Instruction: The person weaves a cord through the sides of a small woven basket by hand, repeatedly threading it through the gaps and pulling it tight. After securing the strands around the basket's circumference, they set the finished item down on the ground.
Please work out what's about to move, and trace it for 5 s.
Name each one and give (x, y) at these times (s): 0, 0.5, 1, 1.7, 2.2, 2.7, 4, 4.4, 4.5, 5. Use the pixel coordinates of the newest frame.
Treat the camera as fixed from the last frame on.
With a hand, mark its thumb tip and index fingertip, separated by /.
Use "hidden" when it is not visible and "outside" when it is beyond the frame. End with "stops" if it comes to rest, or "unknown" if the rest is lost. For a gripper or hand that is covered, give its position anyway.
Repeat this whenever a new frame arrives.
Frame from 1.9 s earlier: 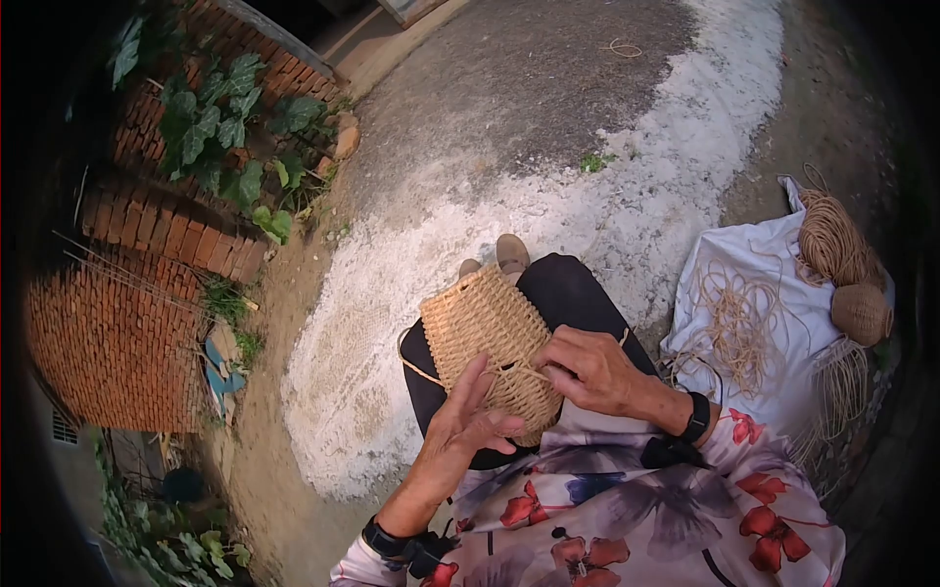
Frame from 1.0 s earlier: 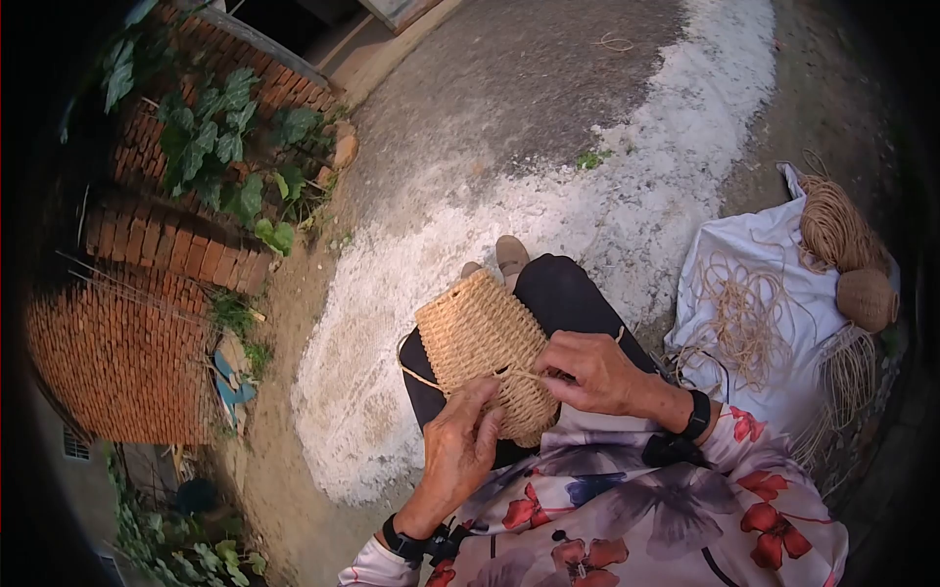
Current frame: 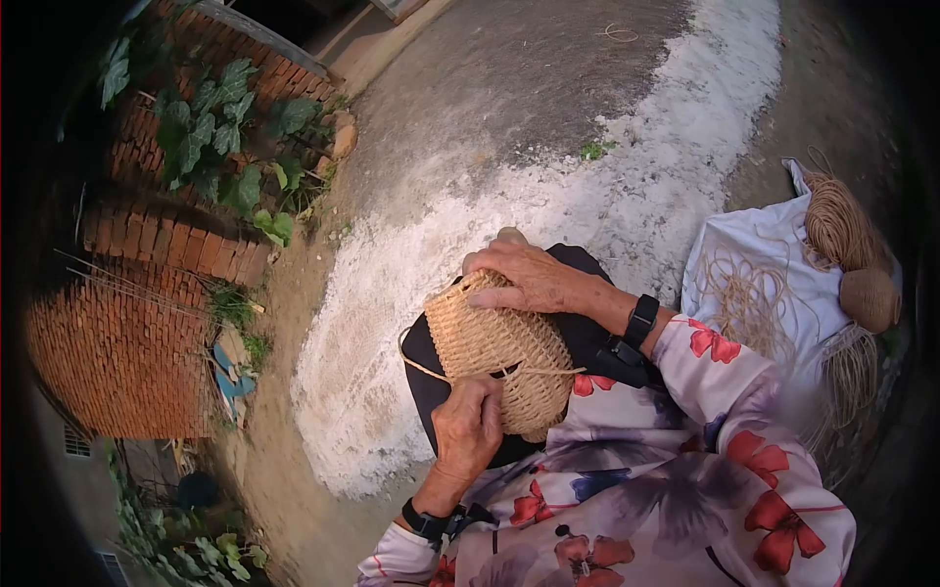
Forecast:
left hand: (492, 390)/(493, 386) (491, 400)/(491, 399) (492, 411)/(466, 364) (502, 413)/(463, 359) (506, 415)/(465, 355) (494, 405)/(457, 354) (505, 394)/(474, 337) (500, 381)/(476, 330) stops
right hand: (472, 308)/(477, 278) (474, 315)/(486, 278) (471, 313)/(479, 274) (535, 340)/(527, 322) (544, 372)/(525, 368) (559, 366)/(538, 365) (540, 370)/(541, 362) (541, 370)/(540, 363) (538, 371)/(535, 363) (540, 368)/(536, 356)

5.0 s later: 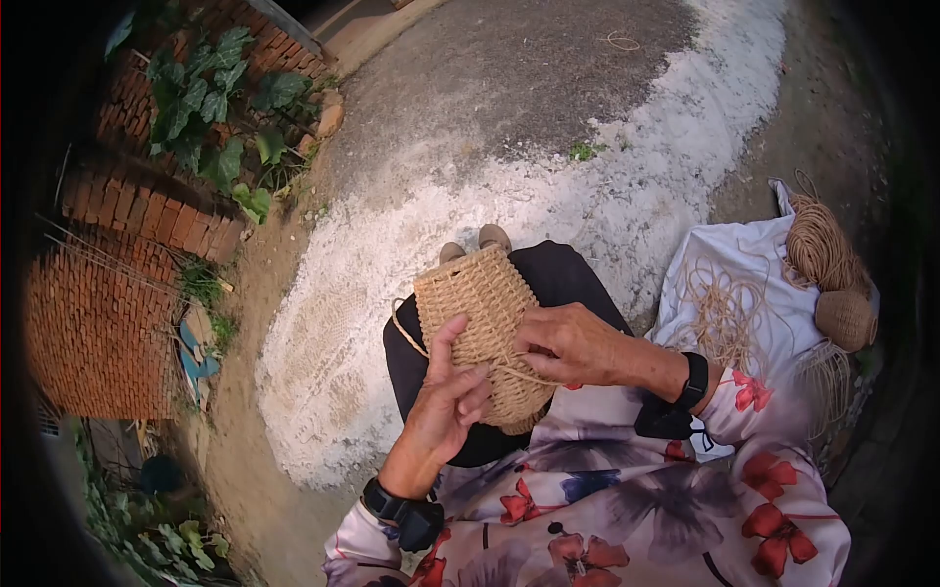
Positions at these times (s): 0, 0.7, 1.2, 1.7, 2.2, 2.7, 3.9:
tan weaving cord: (499, 361) (505, 363) (499, 366) (526, 349) (523, 351) (530, 348) (520, 346)
left hand: (485, 371)/(463, 318) (489, 387)/(481, 333) (415, 376)/(416, 337) (421, 372)/(416, 360) (469, 373)/(455, 346) (505, 352)/(498, 310) (492, 380)/(478, 352)
right hand: (531, 362)/(528, 349) (538, 365)/(543, 349) (554, 350)/(576, 344) (575, 342)/(594, 336) (573, 340)/(593, 339) (571, 340)/(591, 332) (538, 341)/(547, 351)

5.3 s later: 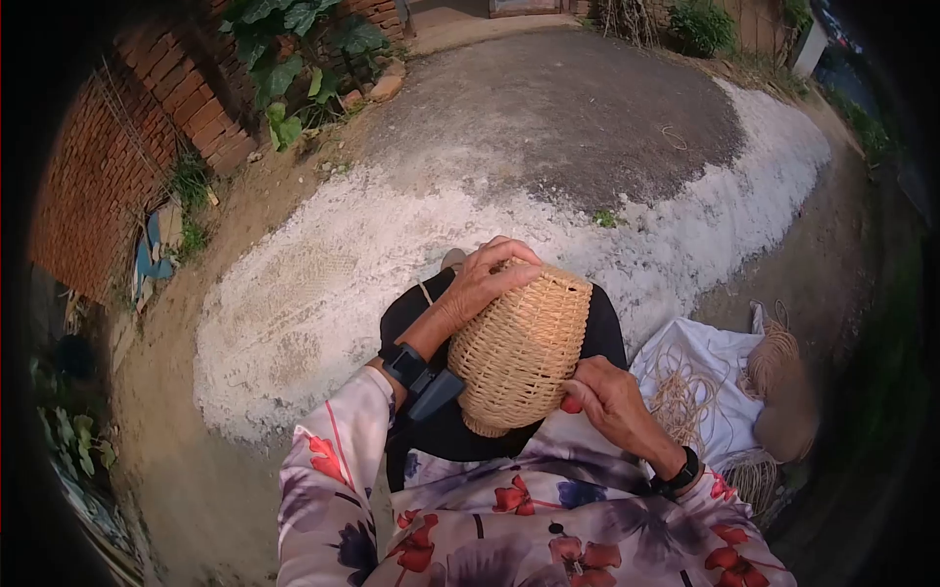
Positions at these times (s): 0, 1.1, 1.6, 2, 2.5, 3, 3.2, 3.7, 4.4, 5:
small woven basket: (517, 346) (506, 345) (516, 348) (545, 341) (542, 346) (511, 342) (501, 358) (505, 361) (522, 370) (537, 372)
tan weaving cord: (540, 376) (512, 365) (522, 362) (540, 360) (542, 378) (487, 383) (478, 380) (468, 363) (510, 376) (510, 359)
left hand: (529, 264)/(531, 260) (489, 365)/(499, 299) (508, 353)/(512, 320) (521, 314)/(518, 295) (488, 361)/(465, 330) (470, 305)/(466, 281) (461, 291)/(451, 269) (474, 271)/(470, 264) (474, 311)/(481, 295) (512, 388)/(522, 378)
right hand: (567, 387)/(573, 384) (525, 370)/(519, 400) (528, 392)/(540, 410) (549, 390)/(558, 403) (612, 284)/(608, 285) (559, 320)/(554, 320) (558, 353)/(565, 328) (557, 306)/(552, 289) (543, 371)/(544, 353) (517, 316)/(517, 335)

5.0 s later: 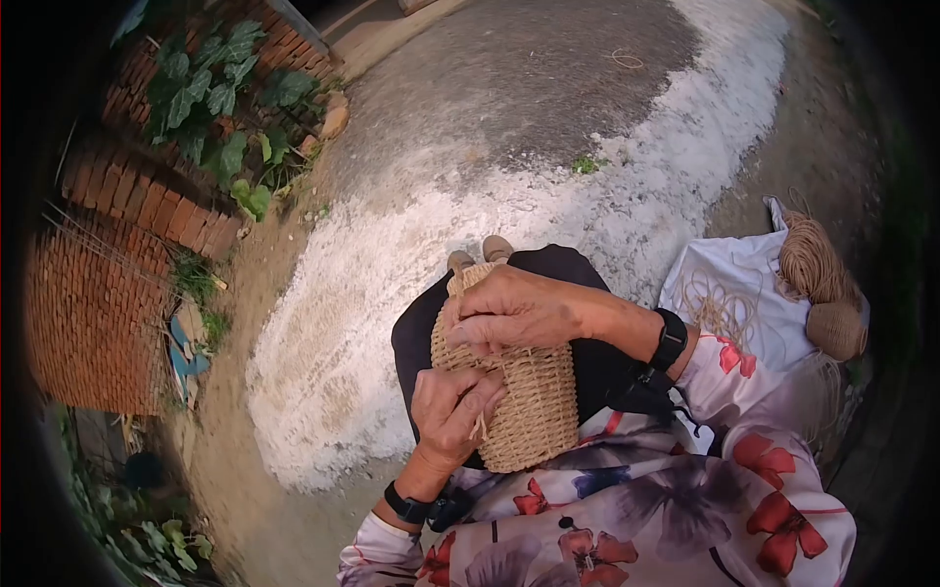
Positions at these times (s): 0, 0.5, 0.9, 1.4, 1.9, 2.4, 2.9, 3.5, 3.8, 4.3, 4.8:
tan weaving cord: (473, 367) (460, 370) (485, 366) (476, 369) (495, 341) (498, 344) (510, 337) (494, 345) (504, 351) (506, 356) (500, 345)
left hand: (495, 389)/(497, 379) (484, 390)/(486, 375) (477, 373)/(467, 371) (429, 397)/(419, 397) (499, 369)/(493, 354) (519, 357)/(510, 355) (507, 348)/(504, 341) (496, 343)/(490, 344) (492, 373)/(488, 366) (505, 364)/(494, 353) (495, 357)/(484, 348)
right hand: (451, 329)/(468, 343) (450, 346)/(454, 339) (519, 365)/(507, 357) (508, 355)/(508, 337) (512, 318)/(509, 322) (501, 336)/(532, 333) (508, 334)/(532, 324) (502, 353)/(514, 342) (521, 331)/(527, 325) (513, 341)/(510, 329) (522, 341)/(523, 333)

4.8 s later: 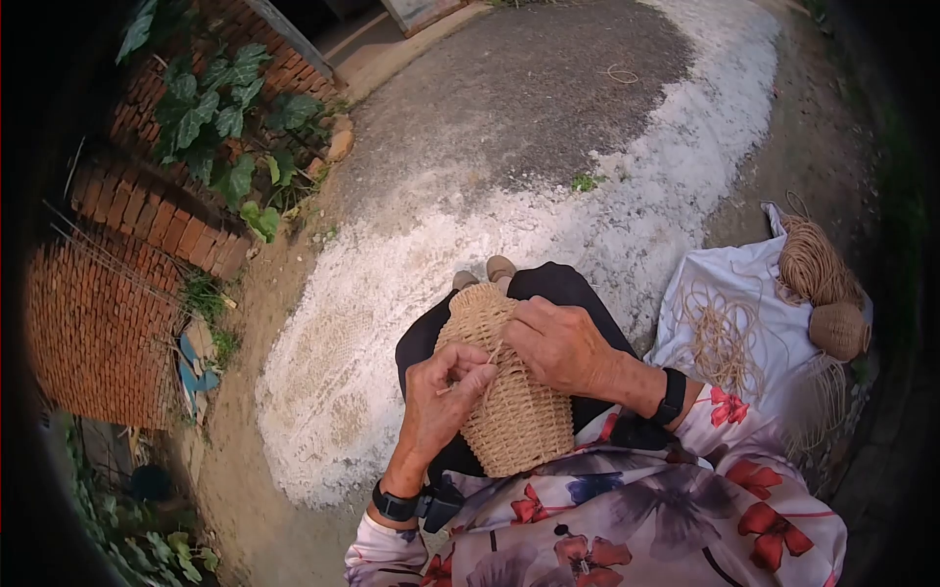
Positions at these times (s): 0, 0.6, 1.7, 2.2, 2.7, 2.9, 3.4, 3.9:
tan weaving cord: (495, 357) (507, 353) (517, 364) (510, 364) (478, 383) (473, 381) (496, 379) (479, 370)
left hand: (491, 368)/(481, 360) (499, 376)/(494, 378) (454, 356)/(461, 359) (450, 347)/(455, 352) (464, 370)/(467, 370) (468, 376)/(468, 372) (464, 350)/(470, 349) (346, 343)/(349, 311)
right hand: (515, 353)/(516, 345) (521, 318)/(521, 323) (551, 351)/(565, 365) (575, 355)/(568, 368) (504, 315)/(489, 308) (487, 366)/(476, 368) (529, 407)/(519, 395) (509, 382)/(499, 373)

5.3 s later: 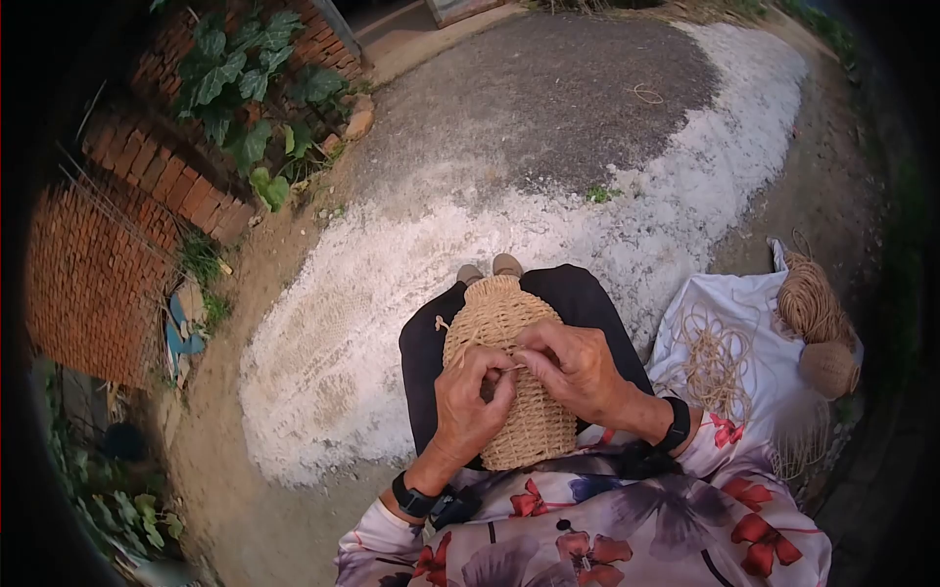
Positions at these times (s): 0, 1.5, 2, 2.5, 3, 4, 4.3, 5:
left hand: (510, 371)/(504, 365) (503, 404)/(497, 397) (460, 405)/(465, 399) (473, 372)/(465, 359) (465, 342)/(475, 354) (464, 411)/(461, 405) (478, 394)/(473, 385) (465, 361)/(469, 395)
right hand: (523, 361)/(522, 346) (551, 352)/(545, 344) (565, 346)/(559, 338) (565, 304)/(553, 286) (529, 369)/(516, 357) (545, 378)/(569, 364) (539, 344)/(540, 346) (518, 330)/(531, 356)

